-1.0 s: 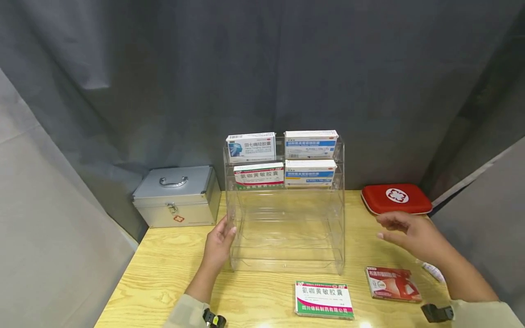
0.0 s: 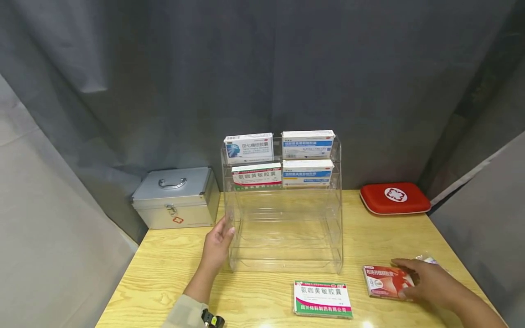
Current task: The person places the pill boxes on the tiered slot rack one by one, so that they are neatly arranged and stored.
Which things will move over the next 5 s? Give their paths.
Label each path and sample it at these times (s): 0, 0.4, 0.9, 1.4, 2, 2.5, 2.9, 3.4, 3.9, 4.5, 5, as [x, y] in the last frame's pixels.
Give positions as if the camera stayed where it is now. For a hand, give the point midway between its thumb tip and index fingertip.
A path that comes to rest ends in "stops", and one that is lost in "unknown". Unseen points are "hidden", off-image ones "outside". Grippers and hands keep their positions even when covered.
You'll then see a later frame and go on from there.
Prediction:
red pill box: [390, 282] [388, 279] [377, 261] [377, 245] [364, 200] [298, 192] [271, 197] [257, 201] [249, 204] stops
right hand: [397, 274] [398, 274] [393, 255] [397, 237] [390, 194] [321, 186] [292, 190] [277, 194] [272, 198] [281, 203] [337, 261]

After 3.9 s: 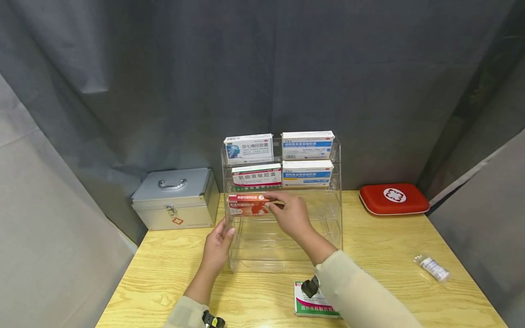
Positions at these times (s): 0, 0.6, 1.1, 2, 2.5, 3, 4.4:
white, green and magenta pill box: [319, 302] [319, 302] [319, 302] [323, 301] [327, 297] [330, 277] [301, 199]
right hand: [272, 199] [281, 204] [337, 261] [345, 297] [350, 294] [356, 268] [326, 190]

